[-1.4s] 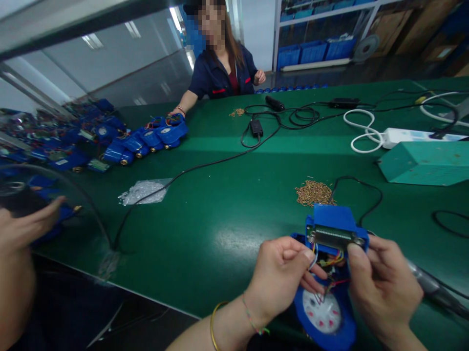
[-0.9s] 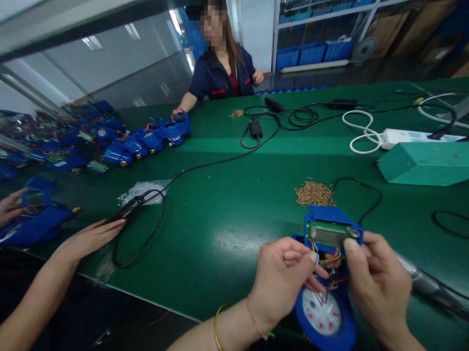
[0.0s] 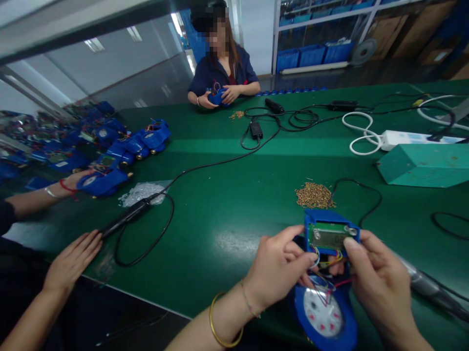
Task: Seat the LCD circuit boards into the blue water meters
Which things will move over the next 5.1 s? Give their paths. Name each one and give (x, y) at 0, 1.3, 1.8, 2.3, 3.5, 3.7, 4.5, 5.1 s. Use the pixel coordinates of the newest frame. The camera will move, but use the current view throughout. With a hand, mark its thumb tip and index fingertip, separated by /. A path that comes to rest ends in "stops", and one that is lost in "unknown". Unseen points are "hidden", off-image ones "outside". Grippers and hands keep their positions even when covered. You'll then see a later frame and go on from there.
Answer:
blue water meter: (324, 298) (314, 293) (313, 294) (311, 294) (312, 286) stops
LCD circuit board in blue holder: (332, 237) (316, 231) (313, 230) (315, 234) (318, 241) (316, 239) (311, 236) (311, 235)
left hand: (318, 257)/(308, 229) (307, 251)/(304, 215) (310, 255)/(298, 215) (316, 265)/(300, 221) (318, 262)/(307, 225) (316, 263)/(307, 225) (315, 258)/(299, 219) (314, 258)/(299, 219)
right hand: (341, 239)/(339, 239) (314, 261)/(315, 267) (311, 260)/(309, 260) (313, 258)/(309, 261) (330, 254)/(325, 268) (328, 255)/(325, 271) (323, 254)/(321, 264) (322, 257)/(319, 266)

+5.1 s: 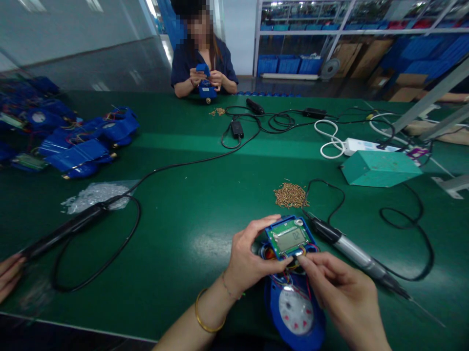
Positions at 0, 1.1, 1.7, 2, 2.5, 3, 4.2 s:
LCD circuit board in blue holder: (289, 238) (287, 242) (292, 252) (293, 254) (297, 256) (301, 258) (295, 250)
left hand: (292, 261)/(279, 222) (285, 265)/(275, 226) (301, 279)/(291, 229) (307, 283)/(294, 236) (312, 283)/(297, 236) (313, 287)/(301, 238) (311, 275)/(294, 233)
right hand: (300, 260)/(297, 268) (296, 256)/(322, 261) (302, 258)/(307, 230) (303, 261)/(306, 231) (326, 292)/(325, 240) (334, 269)/(336, 284) (326, 260)/(319, 262)

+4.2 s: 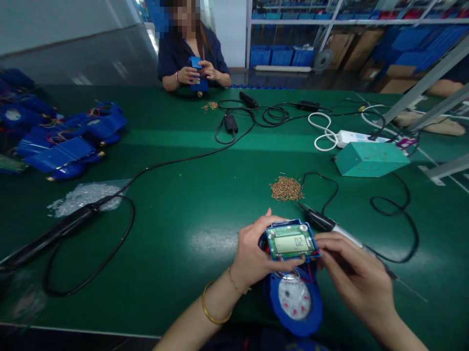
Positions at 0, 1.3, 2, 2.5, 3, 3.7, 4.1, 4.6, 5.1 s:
blue water meter: (292, 285) (299, 283) (302, 282) (302, 281) (301, 279) (301, 289) (305, 285) (300, 285) (301, 287)
LCD circuit board in blue holder: (292, 242) (288, 239) (284, 248) (281, 245) (284, 249) (296, 267) (300, 262) (295, 257) (297, 265)
left hand: (308, 265)/(290, 225) (304, 258)/(284, 222) (301, 273)/(286, 230) (296, 267)/(279, 226) (299, 274)/(285, 230) (302, 289)/(300, 246) (303, 279)/(302, 241) (304, 278)/(296, 238) (304, 279)/(299, 241)
right hand: (321, 250)/(315, 253) (294, 255)/(301, 256) (304, 250)/(308, 269) (304, 252)/(308, 274) (300, 244)/(306, 258) (308, 253)/(305, 266) (311, 256)/(309, 271) (311, 259)/(306, 271) (307, 262)/(303, 276)

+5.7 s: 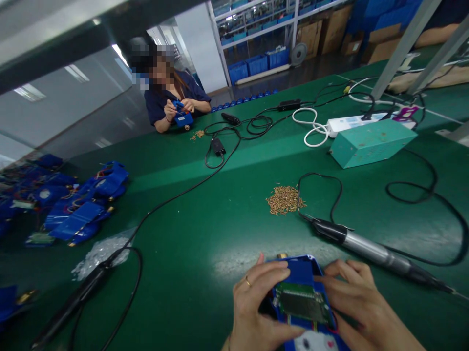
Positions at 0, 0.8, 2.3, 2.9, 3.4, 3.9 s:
blue water meter: (309, 327) (309, 327) (309, 330) (307, 331) (310, 336) (312, 333)
LCD circuit board in blue holder: (303, 304) (300, 291) (304, 283) (300, 282) (301, 287) (303, 287)
left hand: (311, 323)/(290, 275) (311, 314)/(289, 266) (321, 312)/(294, 265) (316, 310)/(293, 263) (307, 319)/(289, 261) (307, 327)/(288, 269)
right hand: (320, 303)/(308, 302) (322, 302)/(305, 290) (332, 312)/(322, 268) (333, 310)/(322, 291) (333, 311)/(325, 285) (328, 291)/(318, 270)

